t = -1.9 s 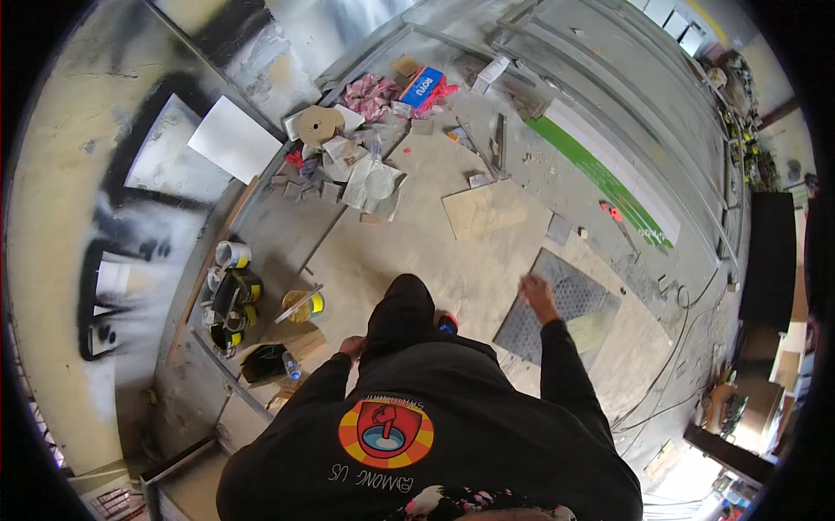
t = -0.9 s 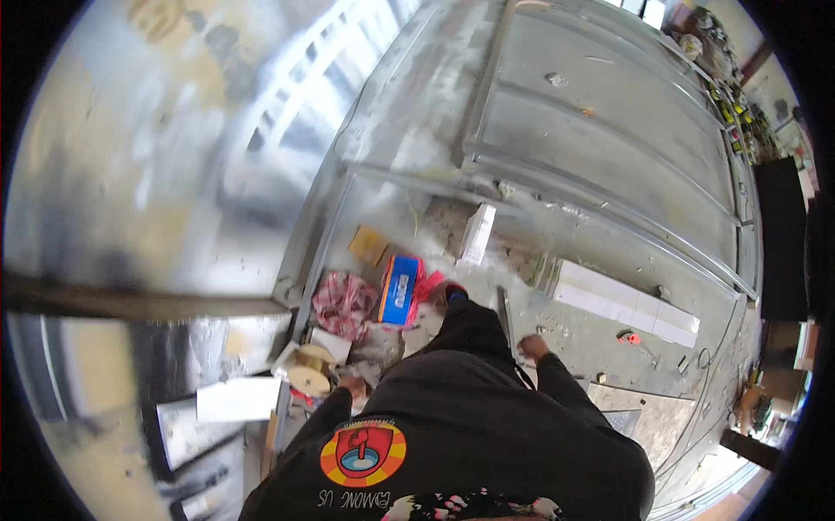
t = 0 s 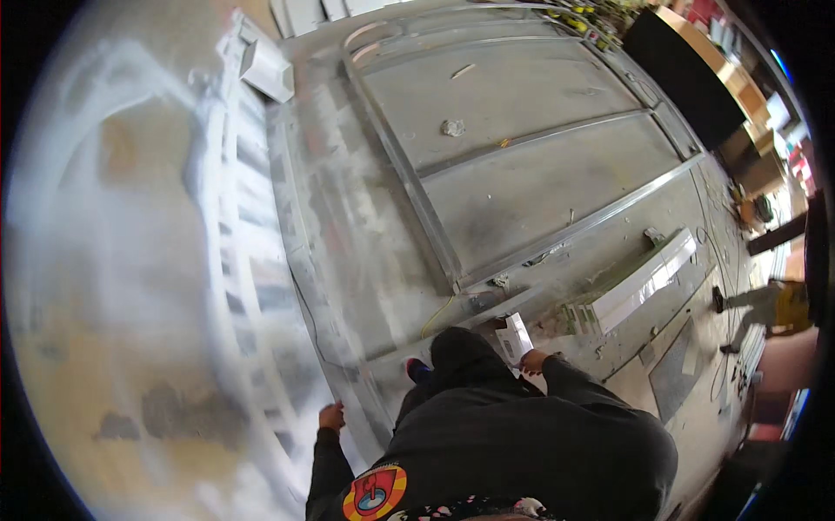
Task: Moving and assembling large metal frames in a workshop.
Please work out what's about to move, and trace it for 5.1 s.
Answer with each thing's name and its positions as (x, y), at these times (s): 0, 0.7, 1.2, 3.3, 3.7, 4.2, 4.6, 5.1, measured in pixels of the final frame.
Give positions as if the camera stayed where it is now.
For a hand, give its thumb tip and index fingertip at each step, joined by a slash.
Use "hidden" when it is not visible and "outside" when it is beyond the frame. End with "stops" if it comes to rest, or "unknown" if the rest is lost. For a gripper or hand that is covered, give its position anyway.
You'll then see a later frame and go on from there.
large metal frame with rounded corners: (509, 124) (509, 124) (509, 124) (509, 124) (509, 124) (509, 124) (509, 124) (472, 140)
left hand: (344, 401)/(344, 404) (323, 233)/(324, 231) (365, 129)/(363, 132) (351, 100)/(344, 107) (352, 123)/(349, 122) (397, 122)/(396, 129) (351, 127)/(343, 135) (363, 106)/(362, 117)
right hand: (520, 359)/(519, 362) (435, 254)/(431, 265) (417, 243)/(408, 243) (464, 242)/(474, 256) (330, 218)/(328, 225) (423, 201)/(426, 212) (384, 207)/(377, 206) (399, 210)/(403, 206)

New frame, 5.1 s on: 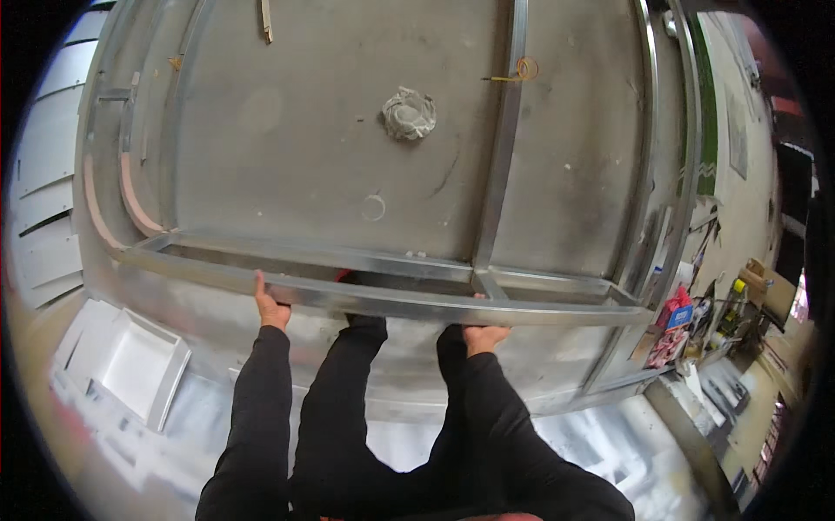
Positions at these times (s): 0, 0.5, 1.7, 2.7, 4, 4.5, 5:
large metal frame with rounded corners: (385, 72) (350, 57) outside outside outside outside outside
left hand: (255, 268)/(271, 267) (237, 287)/(248, 290) (269, 430)/(284, 429) (107, 385)/(107, 380) unknown
right hand: (511, 310)/(496, 291) (471, 308)/(449, 299) (288, 342)/(290, 339) (87, 242)/(96, 251) (107, 85)/(118, 78) (121, 102)/(133, 92) (121, 96)/(125, 86)

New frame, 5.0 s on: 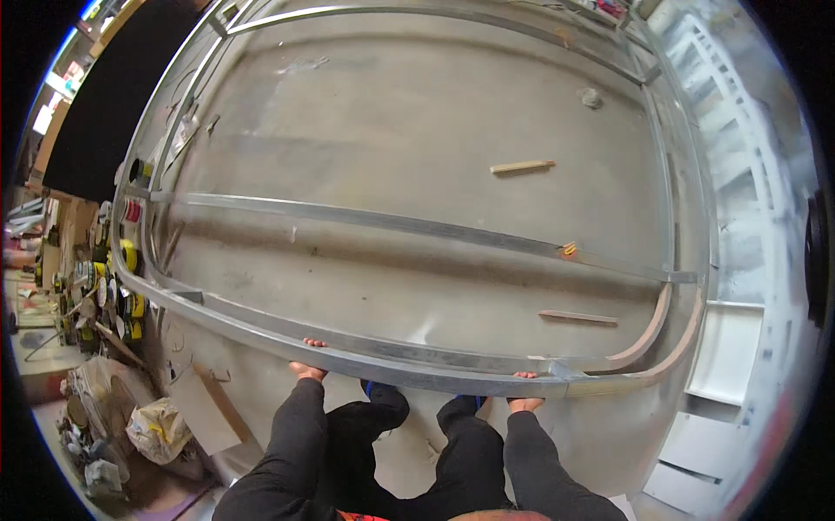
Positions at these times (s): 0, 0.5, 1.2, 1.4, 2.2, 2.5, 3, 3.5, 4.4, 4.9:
large metal frame with rounded corners: (417, 156) (462, 94) outside outside outside outside outside (488, 2) (477, 7) outside
left hand: (297, 344)/(306, 338) (258, 351)/(266, 344) (199, 313)/(226, 288) (216, 294)/(248, 258) (339, 186)/(384, 153) (358, 179)/(402, 145) (389, 193)/(435, 159) (401, 216)/(429, 194) (436, 234)/(457, 216) (431, 221)/(450, 206)
right hand: (545, 379)/(536, 375) (584, 388)/(569, 381) (679, 289)/(668, 280) (705, 252)/(695, 238) (725, 142)/(715, 129) (717, 132)/(709, 121) (690, 138)/(679, 131) (665, 160)/(650, 156) stops

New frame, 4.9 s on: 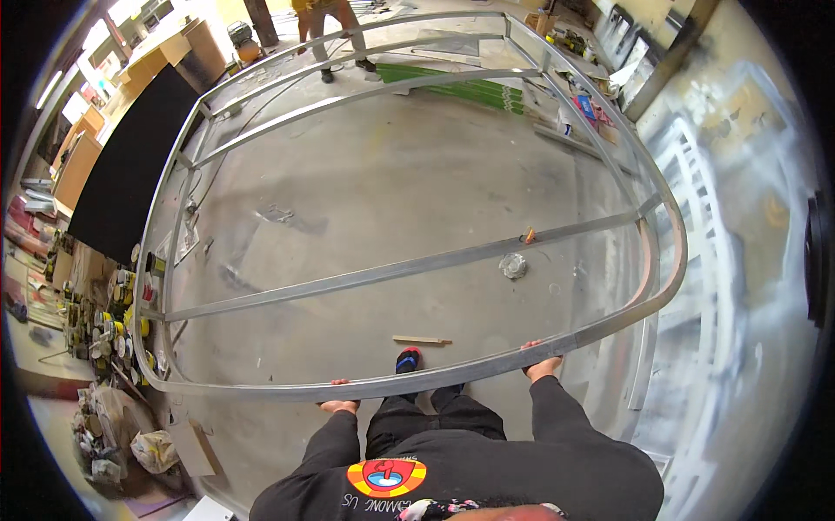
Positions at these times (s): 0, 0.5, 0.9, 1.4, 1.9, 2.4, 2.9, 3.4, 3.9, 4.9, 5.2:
large metal frame with rounded corners: (398, 176) (404, 136) (417, 85) (559, 19) outside outside outside outside outside outside outside
left hand: (317, 389)/(329, 382) (289, 385)/(303, 374) (229, 367)/(245, 351) (213, 352)/(180, 266) (242, 185)/(233, 138) (305, 67)/(297, 44) (371, 8)/outside outside outside outside outside
right hand: (561, 341)/(542, 340) (566, 334)/(547, 330) (627, 264)/(606, 251) (722, 176)/(697, 125) (676, 118)/(651, 81) (634, 84)/(609, 50) (610, 48)/(588, 22) (575, 7)/outside outside outside outside

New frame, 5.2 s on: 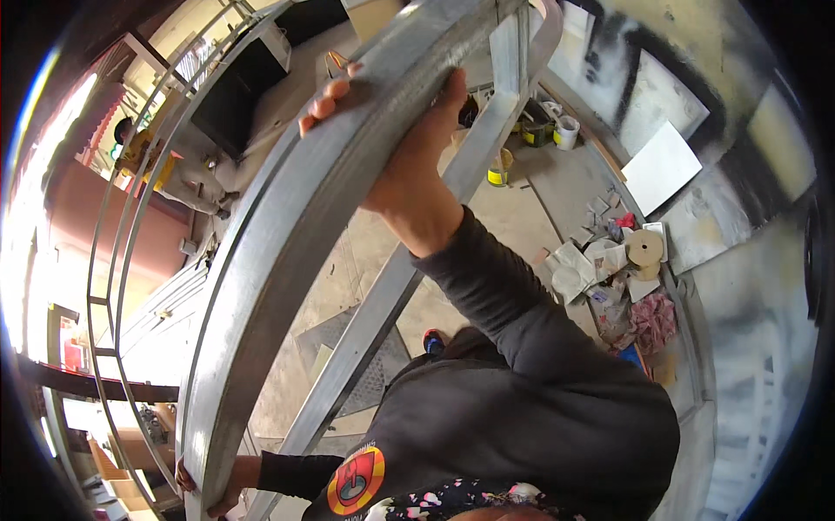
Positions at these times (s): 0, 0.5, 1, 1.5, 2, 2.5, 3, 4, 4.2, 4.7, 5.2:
large metal frame with rounded corners: (215, 195) (259, 52) (275, 24) (284, 6) outside outside outside outside outside outside outside
left hand: (215, 508)/(187, 488) (169, 355)/(144, 322) (185, 200)/(173, 179) (214, 112)/(204, 102) (238, 58)/(228, 53) (291, 19)/(274, 21) outside outside outside outside outside
right hand: (465, 75)/(366, 65) outside outside outside outside outside outside outside outside outside outside

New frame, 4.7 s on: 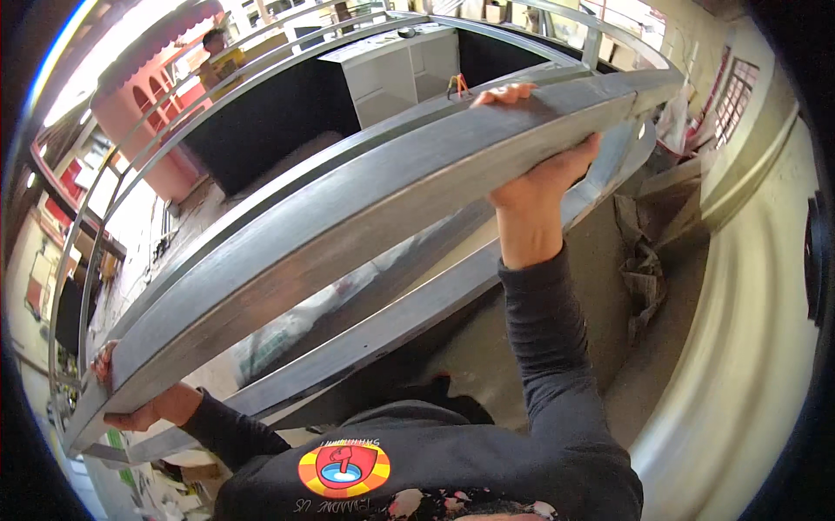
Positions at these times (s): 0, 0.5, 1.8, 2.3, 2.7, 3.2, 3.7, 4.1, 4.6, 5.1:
large metal frame with rounded corners: (320, 137) (464, 55) (527, 45) (553, 37) (568, 37) (569, 41) (562, 39) (563, 39) (535, 44) (493, 51)
left hand: (113, 416)/(96, 368) (174, 375)/(156, 317) (334, 207)/(311, 155) (464, 131)/(429, 112) (504, 128)/(489, 99) (510, 134)/(493, 102) (515, 140)/(493, 112) (515, 149)/(480, 123) (536, 161)/(496, 145) (517, 162)/(485, 130)
right hand: (600, 134)/(542, 87) (610, 105)/(572, 75) (604, 75)/(582, 53) (622, 71)/(599, 54) (628, 65)/(606, 50) (630, 73)/(609, 57) (629, 75)/(608, 62) (631, 80)/(607, 66) (624, 100)/(619, 90) (628, 82)/(609, 67)

